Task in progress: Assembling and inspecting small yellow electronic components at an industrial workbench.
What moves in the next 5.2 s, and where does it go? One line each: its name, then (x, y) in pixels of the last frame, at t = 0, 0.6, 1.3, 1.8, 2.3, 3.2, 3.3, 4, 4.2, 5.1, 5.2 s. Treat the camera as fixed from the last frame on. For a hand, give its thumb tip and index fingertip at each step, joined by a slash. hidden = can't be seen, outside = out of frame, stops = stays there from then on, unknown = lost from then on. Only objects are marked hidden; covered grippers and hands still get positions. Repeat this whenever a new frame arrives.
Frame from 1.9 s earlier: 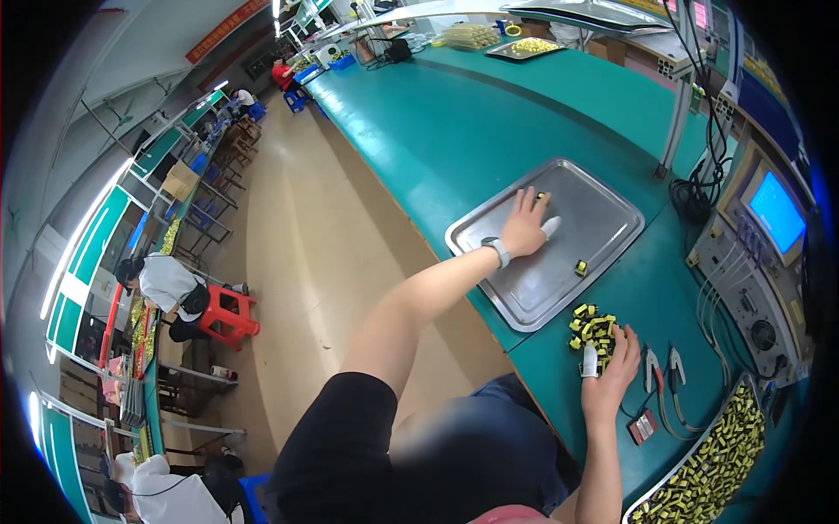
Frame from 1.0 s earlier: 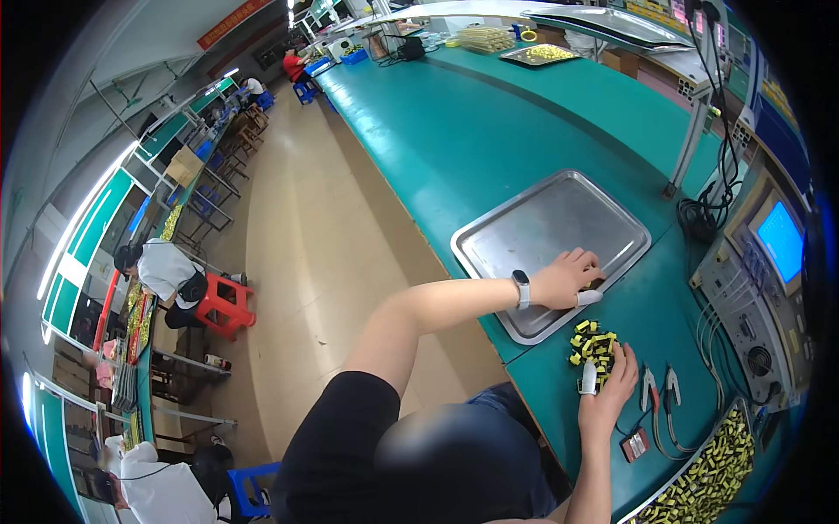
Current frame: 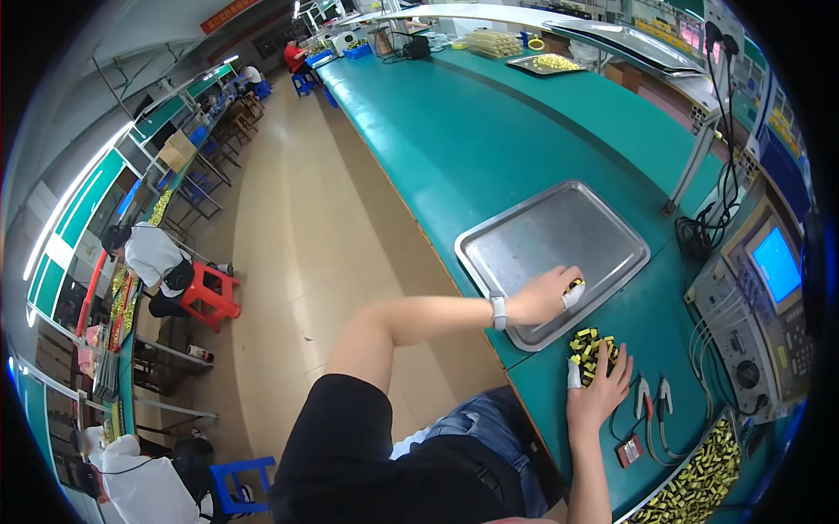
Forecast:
small yellow and black transformer: hidden hidden (586, 436) (592, 461) (621, 471) (618, 470) (631, 475) (624, 491) (621, 517) hidden hidden
small yellow and black transformer: hidden hidden (589, 424) hidden hidden (610, 454) (627, 456) (628, 472) (627, 499) hidden hidden
left hand: (575, 298)/(577, 284) (580, 397)/(601, 377) (555, 423)/(590, 414) (572, 444)/(603, 449) (575, 451)/(598, 449) (593, 462)/(621, 442) (592, 441)/(621, 424) outside outside (541, 420)/(589, 406) (545, 416)/(597, 379)
right hand: (577, 367)/(607, 342) (583, 414)/(605, 389) (577, 444)/(597, 433) (577, 471)/(601, 456) (624, 472)/(634, 465) (612, 455)/(608, 448) (622, 457)/(633, 452) (617, 483)/(633, 470) (620, 501)/(632, 496) (631, 461)/(656, 452) (605, 438)/(630, 417)

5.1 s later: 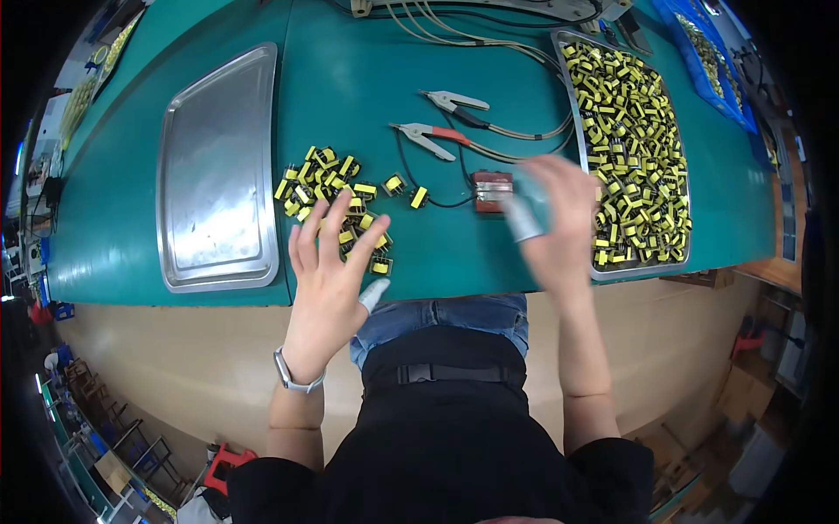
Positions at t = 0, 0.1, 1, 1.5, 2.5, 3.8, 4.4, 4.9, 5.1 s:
small yellow and black transformer: (418, 198) (418, 198) (457, 235) (460, 241) (491, 240) hidden hidden hidden hidden
small yellow and black transformer: hidden hidden hidden hidden (460, 242) (515, 193) (513, 192) (511, 257) hidden
small yellow and black transformer: hidden hidden hidden hidden hidden hidden (444, 234) (461, 249) (497, 243)
left hand: (378, 284)/(388, 225) (380, 274)/(357, 199) (397, 252)/(394, 186) (376, 258)/(420, 248) (454, 258)/(460, 229) (413, 220)/(429, 191) (449, 237)/(461, 203) (461, 260)/(486, 215) (470, 262)/(503, 218)
right hand: (514, 198)/(527, 162) (456, 213)/(445, 173) (459, 260)/(459, 232) (467, 257)/(457, 232) (467, 250)/(460, 226) (517, 212)/(512, 194) (518, 211)/(513, 195) (506, 221)/(487, 230) (468, 251)/(461, 241)

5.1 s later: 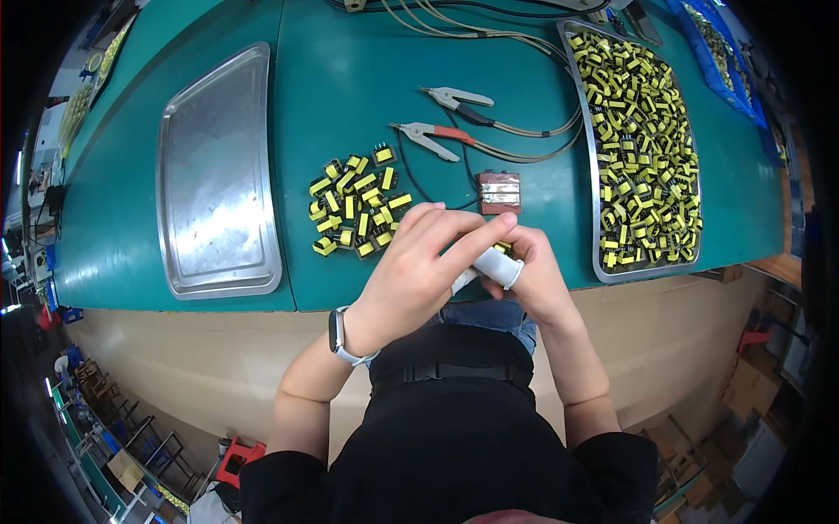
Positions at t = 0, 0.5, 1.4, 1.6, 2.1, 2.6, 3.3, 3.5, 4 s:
small yellow and black transformer: (501, 248) (511, 190) hidden hidden hidden hidden hidden hidden hidden
small yellow and black transformer: hidden hidden (451, 218) (460, 253) (463, 246) (467, 246) (506, 234) (529, 207) (498, 208)
left hand: (473, 267)/(506, 223) (392, 194)/(405, 152) (416, 231)/(445, 213) (432, 275)/(469, 259) (445, 266)/(474, 253) (395, 257)/(330, 209) (433, 272)/(442, 229) (477, 276)/(475, 235) (478, 255)/(476, 238)
right hand: (471, 256)/(463, 245) (525, 214)/(507, 186) (664, 229)/(682, 204) (720, 211)/(728, 197) (705, 190)/(696, 176) (699, 204)/(709, 192) (497, 246)/(504, 221) (521, 220)/(523, 201) (501, 224)/(499, 190)

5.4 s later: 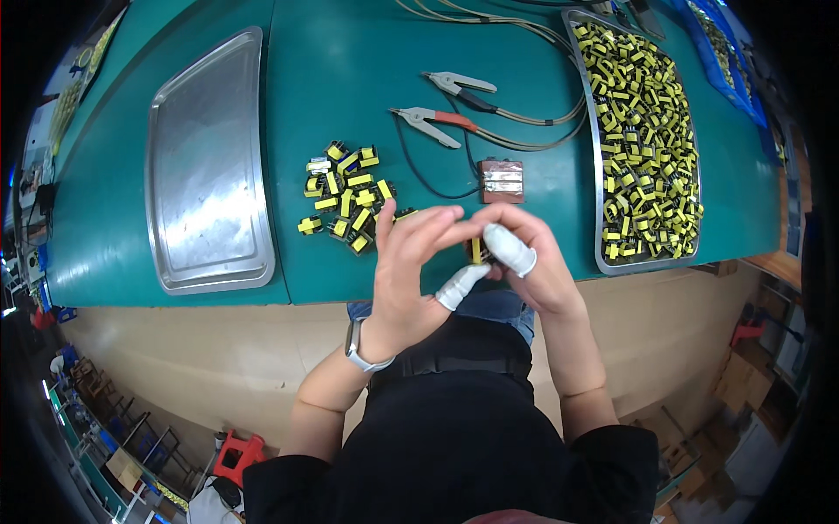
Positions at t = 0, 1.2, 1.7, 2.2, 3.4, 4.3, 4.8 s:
small yellow and black transformer: (477, 249) hidden (523, 211) (548, 202) hidden hidden hidden
small yellow and black transformer: hidden (456, 242) (493, 212) (524, 191) hidden hidden hidden
small yellow and black transformer: hidden hidden hidden hidden hidden (425, 238) (483, 230)
left hand: (480, 272)/(451, 210) (465, 262)/(456, 235) (440, 264)/(463, 226) (404, 243)/(424, 212) (427, 245)/(423, 187) (373, 238)/(426, 203) (414, 238)/(453, 211)
right hand: (487, 232)/(468, 230) (520, 173)/(524, 172) (487, 221)/(489, 201) (515, 195)/(521, 182) (535, 190)/(536, 174) (450, 249)/(425, 223) (487, 246)/(479, 218)

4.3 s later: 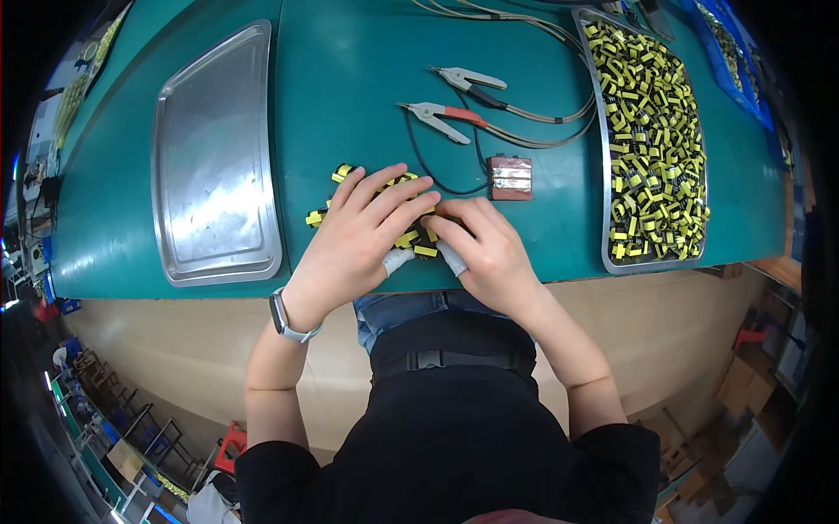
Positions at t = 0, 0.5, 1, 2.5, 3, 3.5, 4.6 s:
small yellow and black transformer: (431, 233) (489, 227) (539, 182) (512, 215) (558, 188) (552, 214) hidden
small yellow and black transformer: (425, 250) (425, 250) (471, 240) (480, 219) (531, 180) (538, 187) hidden
small yellow and black transformer: hidden hidden hidden hidden (428, 216) (459, 228) (516, 173)
left hand: (379, 233)/(433, 198) (421, 234)/(459, 207) (456, 262)/(474, 231) (463, 232)/(483, 191) (425, 226)/(432, 193) (460, 239)/(462, 202) (411, 249)/(394, 181)
right hand: (456, 245)/(431, 219) (494, 242)/(486, 214) (542, 201)/(532, 167) (512, 211)/(497, 193) (533, 169)/(537, 169) (542, 173)/(527, 168) (534, 201)/(520, 185)

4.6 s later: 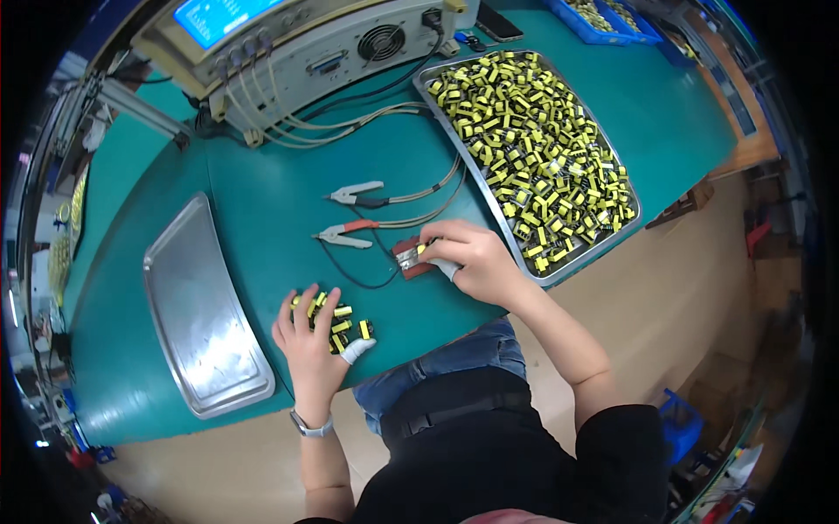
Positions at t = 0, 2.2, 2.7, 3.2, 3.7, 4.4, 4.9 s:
small yellow and black transformer: (366, 329) (366, 329) (367, 315) (427, 248) (431, 245) (414, 307) (460, 231)
small yellow and black transformer: hidden (348, 310) (348, 310) (372, 312) (382, 321) (388, 327) (438, 243)
left hand: (371, 342)/(335, 295) (367, 323)/(346, 289) (357, 329)/(349, 293) (379, 318)/(372, 302) (403, 320)/(379, 315) (405, 324)/(383, 315) (365, 321)/(353, 304)
right hand: (449, 262)/(427, 257) outside (391, 326)/(365, 300) (436, 251)/(430, 231) (445, 253)/(430, 236) (394, 319)/(395, 313) (434, 234)/(438, 231)

